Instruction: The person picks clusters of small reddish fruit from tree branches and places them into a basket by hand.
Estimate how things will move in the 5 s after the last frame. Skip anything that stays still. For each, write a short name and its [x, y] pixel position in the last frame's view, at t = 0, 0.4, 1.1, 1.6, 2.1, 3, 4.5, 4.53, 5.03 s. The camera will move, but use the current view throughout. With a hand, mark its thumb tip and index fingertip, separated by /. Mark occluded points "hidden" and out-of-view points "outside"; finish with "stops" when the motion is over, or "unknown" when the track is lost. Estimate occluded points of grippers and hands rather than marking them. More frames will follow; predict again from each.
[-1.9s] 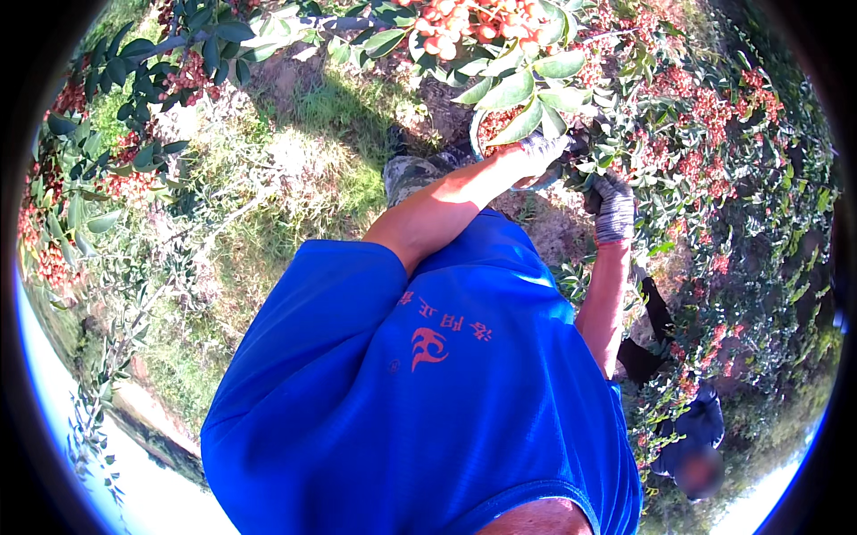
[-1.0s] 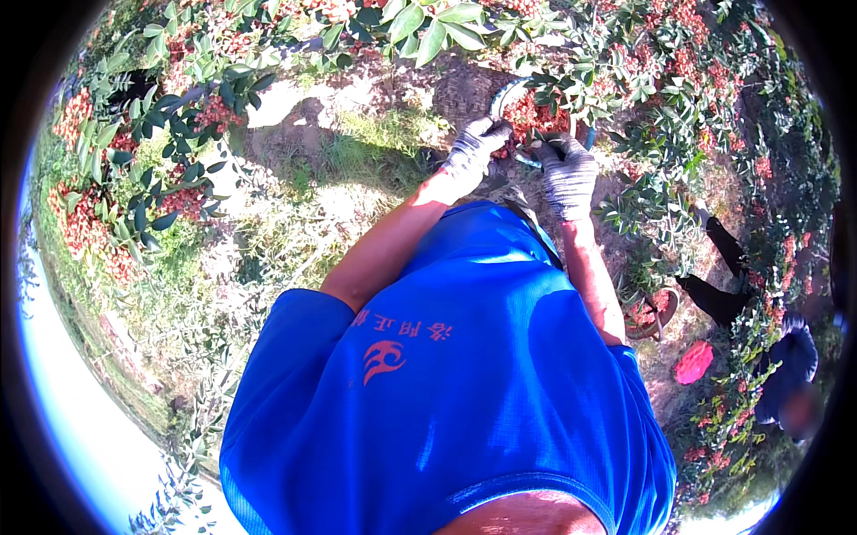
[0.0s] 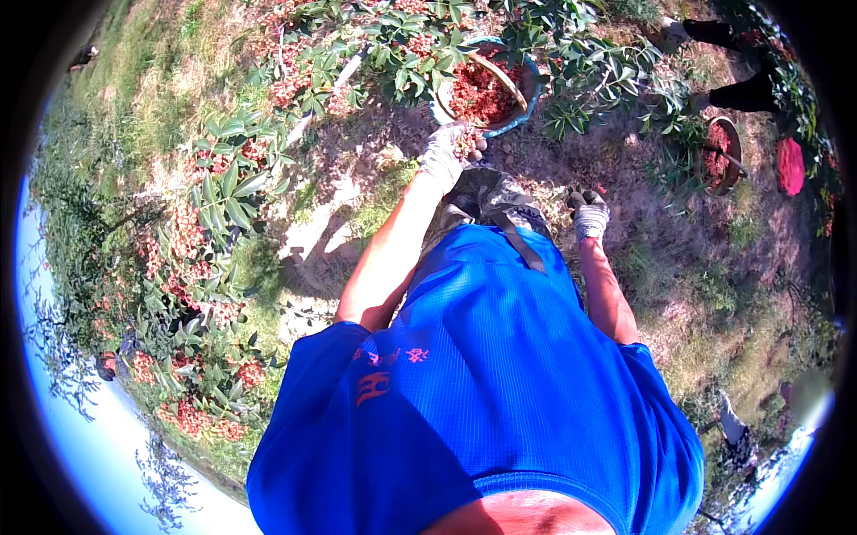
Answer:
red fruit cluster: [420, 45] [420, 45] [420, 45] [405, 54] [409, 56] [410, 48] [417, 48] [416, 49] [471, 47]
left hand: [460, 124]/[467, 124] [448, 101]/[456, 102] [407, 82]/[395, 68] [409, 78]/[396, 77] [404, 80]/[397, 84] [414, 72]/[398, 78] [415, 80]/[412, 75] [415, 80]/[412, 75] [415, 82]/[421, 81]
right hand: [572, 193]/[573, 198] [578, 264]/[582, 265] [434, 61]/[437, 31] [413, 62]/[417, 47] [410, 60]/[419, 42] [412, 52]/[412, 44] [412, 47]/[416, 52] [411, 49]/[416, 54] [480, 54]/[474, 49]

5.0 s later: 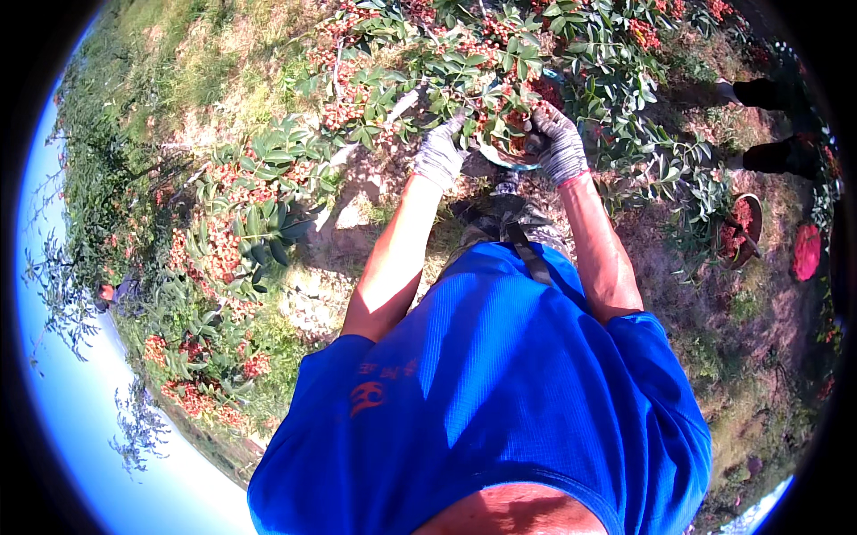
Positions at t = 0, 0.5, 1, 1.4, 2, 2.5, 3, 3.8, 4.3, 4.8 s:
red fruit cluster: [528, 103] [517, 163] [526, 168] [519, 170] [540, 154] hidden hidden hidden hidden hidden
left hand: [465, 121]/[471, 120] [510, 171]/[507, 149] [508, 172]/[501, 167] [502, 173]/[496, 167] [478, 199]/[473, 196] [418, 247]/[402, 239] [439, 250]/[434, 239] [462, 194]/[462, 179] [480, 149]/[470, 118] [462, 142]/[456, 127]
right hand: [535, 110]/[530, 103] [524, 170]/[520, 172] [523, 170]/[521, 166] [515, 173]/[513, 170] [536, 156]/[537, 159] [654, 268]/[676, 191] [726, 379]/[764, 305] [622, 165]/[610, 155] [500, 128]/[498, 121] [480, 108]/[484, 100]

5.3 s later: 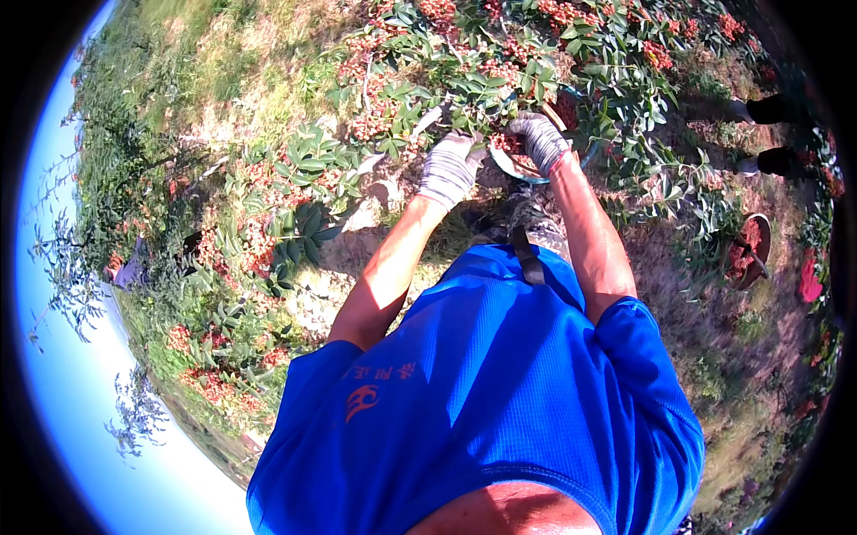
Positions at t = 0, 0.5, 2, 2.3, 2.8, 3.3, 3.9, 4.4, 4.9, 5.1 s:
red fruit cluster: [505, 140] [494, 137] [503, 158] [497, 151] [493, 149] [497, 141] hidden hidden hidden hidden
left hand: [482, 151]/[478, 141] [479, 154]/[474, 141] [476, 151]/[473, 139] [476, 146]/[472, 135] [478, 147]/[473, 135] [478, 145]/[470, 139] [473, 146]/[464, 128] [454, 212]/[448, 188] [523, 125]/[521, 108] [510, 147]/[505, 135]
right hand: [506, 123]/[502, 123] [497, 120]/[506, 122] [492, 134]/[493, 130] [496, 128]/[497, 124] [490, 133]/[492, 129] [502, 136]/[503, 136] [531, 142]/[539, 145] [553, 107]/[562, 99] [543, 96]/[550, 83] [532, 94]/[546, 71]

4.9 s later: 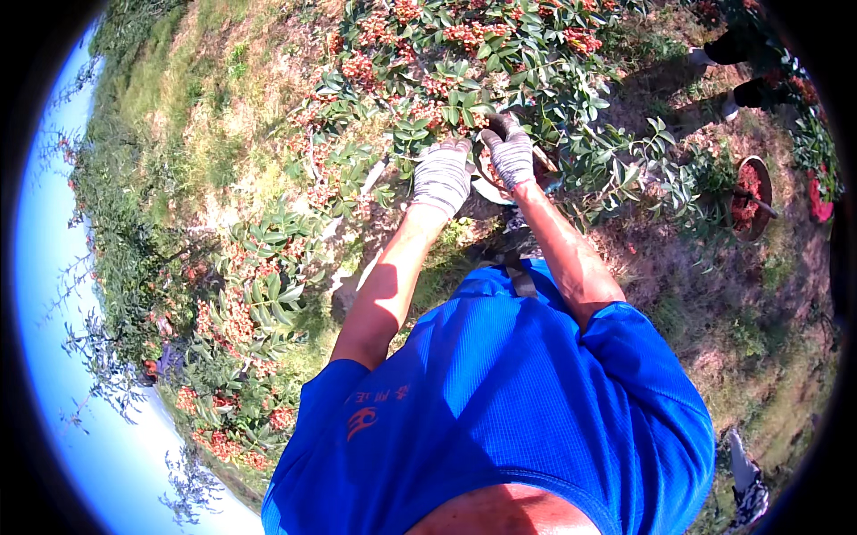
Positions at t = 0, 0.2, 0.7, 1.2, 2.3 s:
red fruit cluster: [431, 118] [431, 118] [431, 118] [458, 167] hidden
left hand: [471, 165]/[466, 149] [468, 187]/[461, 178] [473, 189]/[466, 178] [476, 190]/[467, 183] [479, 185]/[477, 176]

